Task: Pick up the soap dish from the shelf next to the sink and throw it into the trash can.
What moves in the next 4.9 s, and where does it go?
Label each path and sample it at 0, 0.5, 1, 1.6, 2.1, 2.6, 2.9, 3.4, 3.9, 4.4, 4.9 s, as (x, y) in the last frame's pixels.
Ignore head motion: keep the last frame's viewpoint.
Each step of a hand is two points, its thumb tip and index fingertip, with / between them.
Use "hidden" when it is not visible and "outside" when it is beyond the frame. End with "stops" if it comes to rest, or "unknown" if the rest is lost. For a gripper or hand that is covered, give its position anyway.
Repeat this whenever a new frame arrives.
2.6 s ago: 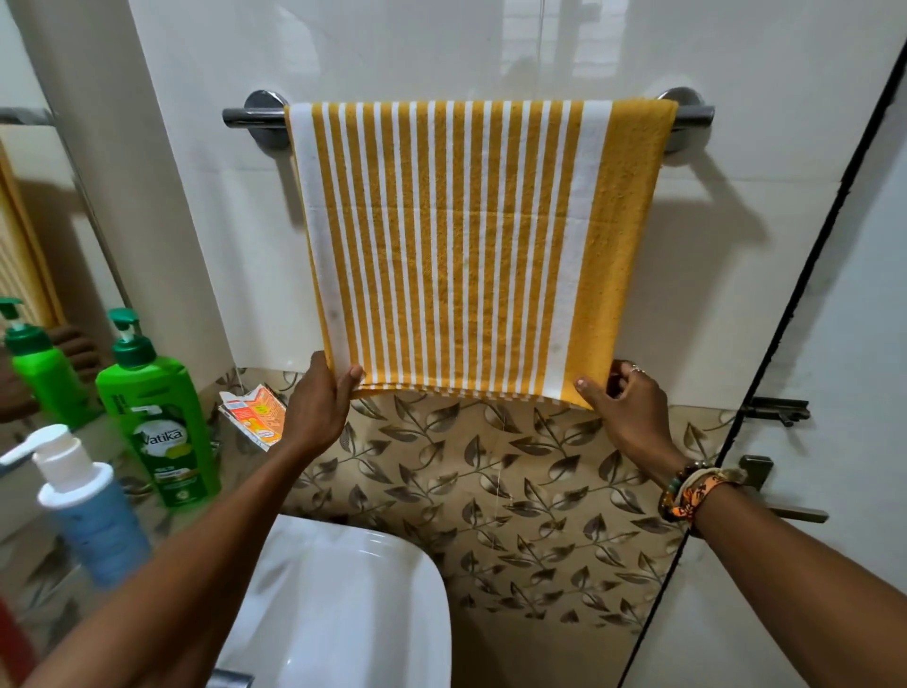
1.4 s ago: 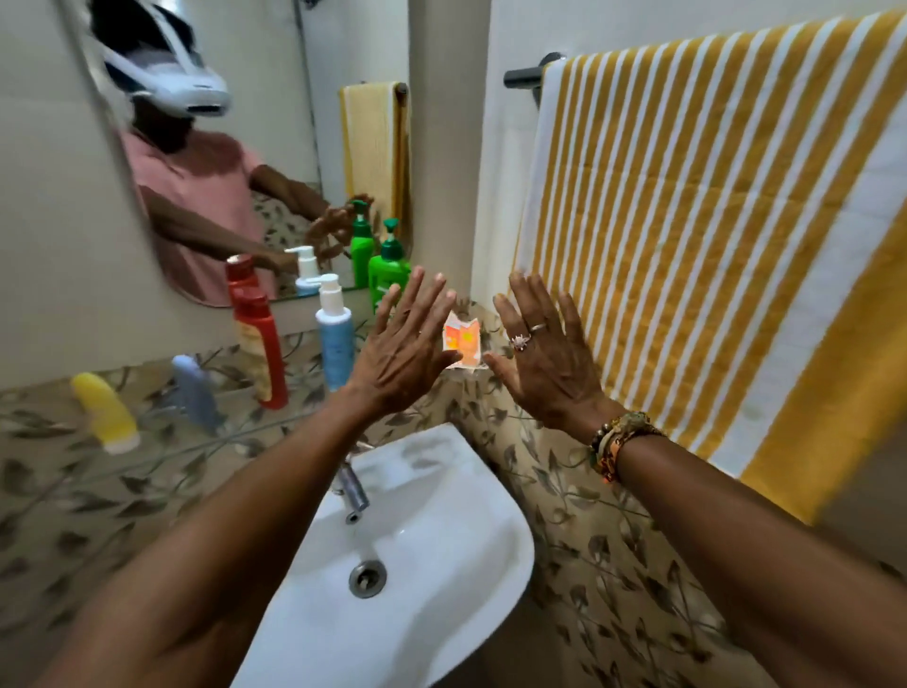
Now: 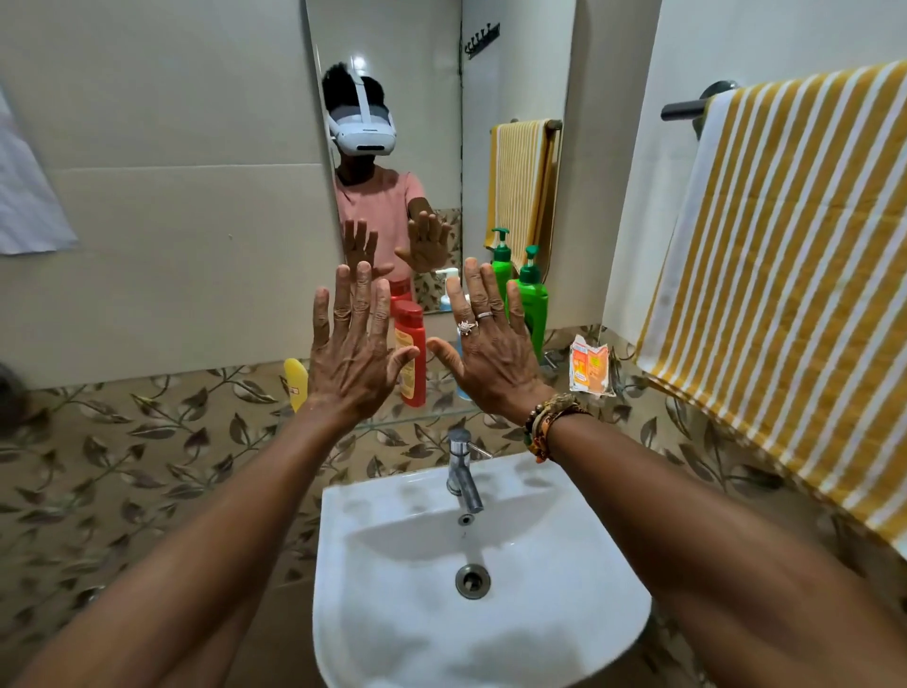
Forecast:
orange and white soap carton: (590, 367) (590, 367) (590, 367) (590, 367) (589, 365) (586, 367) (586, 367) (573, 355) (577, 336) (602, 330) (600, 323)
clear plastic soap dish: (591, 387) (591, 387) (591, 387) (591, 387) (590, 389) (595, 387) (595, 383) (594, 367) (597, 359) (626, 350) (641, 345)
white and black wrapper: hidden hidden hidden hidden hidden hidden hidden hidden (575, 360) (594, 360) hidden

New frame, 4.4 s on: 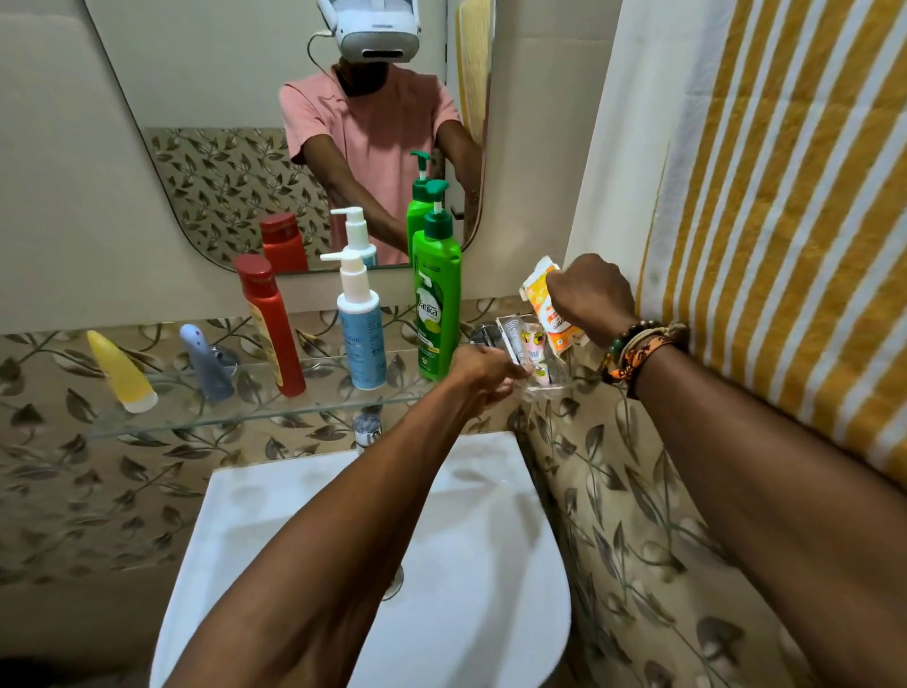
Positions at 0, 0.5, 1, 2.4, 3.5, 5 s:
orange and white soap carton: (550, 305) (539, 299) (526, 330) (485, 403) (505, 304) (530, 310)
clear plastic soap dish: (534, 365) (495, 411) stops
white and black wrapper: (527, 349) hidden hidden (524, 320) (557, 339) hidden
left hand: (529, 375)/(509, 357) (556, 309)/(548, 332) (528, 342)/(543, 343) (479, 410)/(478, 415) (513, 317)/(520, 317) (534, 327)/(532, 328)
right hand: (564, 270)/(569, 289) (559, 294)/(551, 298) (519, 319)/(520, 325) (526, 322)/(542, 331) (547, 343)/(557, 353) (539, 306)/(533, 301)

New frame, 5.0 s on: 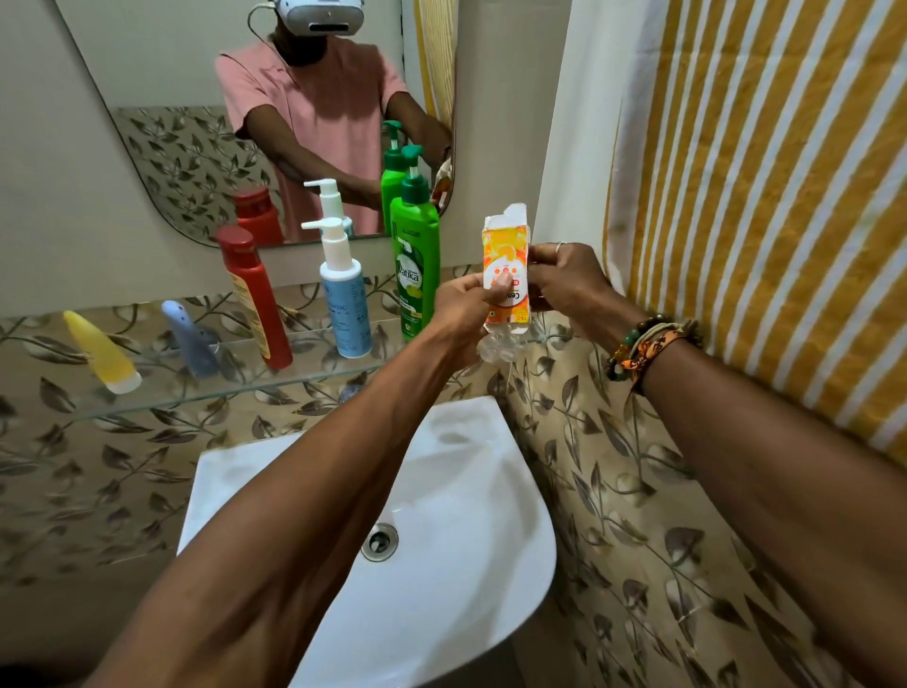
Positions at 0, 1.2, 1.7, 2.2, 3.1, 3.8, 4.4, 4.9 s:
orange and white soap carton: (506, 270) (513, 297) (509, 312) (500, 315) (479, 338) (328, 434) (123, 659) outside
clear plastic soap dish: (500, 342) (499, 321) (494, 322) (492, 316) (442, 361) (225, 541) outside hidden
left hand: (510, 285)/(508, 287) (479, 331)/(480, 312) (479, 340)/(486, 326) (491, 343)/(503, 335) (472, 346)/(465, 353) (318, 439)/(301, 443) (90, 686)/outside outside
right hand: (515, 264)/(508, 261) (519, 292)/(521, 285) (526, 303)/(539, 294) (514, 328)/(514, 324) (487, 359)/(495, 336) (353, 446)/(354, 423) (174, 673)/(181, 622) outside

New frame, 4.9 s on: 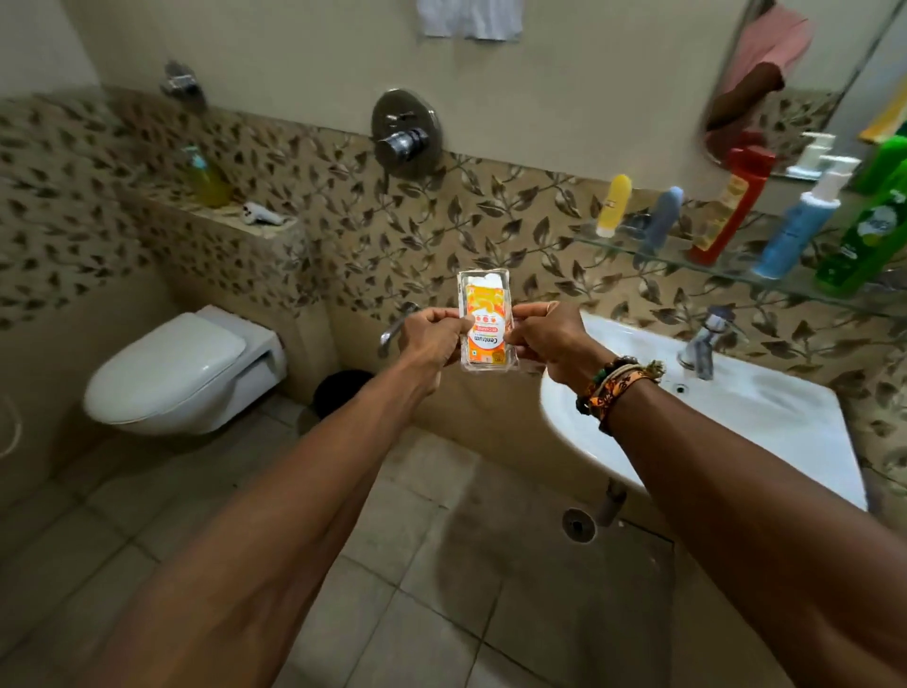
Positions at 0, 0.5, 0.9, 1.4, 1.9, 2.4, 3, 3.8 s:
orange and white soap carton: (485, 319) (317, 298) (288, 289) (283, 272) (289, 269) (311, 305) (329, 355) (345, 400)
clear plastic soap dish: (485, 322) (317, 300) (288, 290) (284, 273) (289, 270) (311, 305) (329, 355) (345, 402)
left hand: (472, 324)/(464, 320) (299, 307)/(297, 300) (272, 300)/(269, 290) (268, 285)/(269, 274) (278, 280)/(280, 267) (299, 309)/(305, 301) (319, 357)/(323, 356) (337, 402)/(342, 400)
right hand: (510, 338)/(502, 321) (344, 316)/(330, 301) (309, 299)/(302, 285) (295, 278)/(296, 268) (286, 272)/(300, 273) (313, 309)/(318, 306) (330, 356)/(333, 356) (347, 404)/(345, 404)

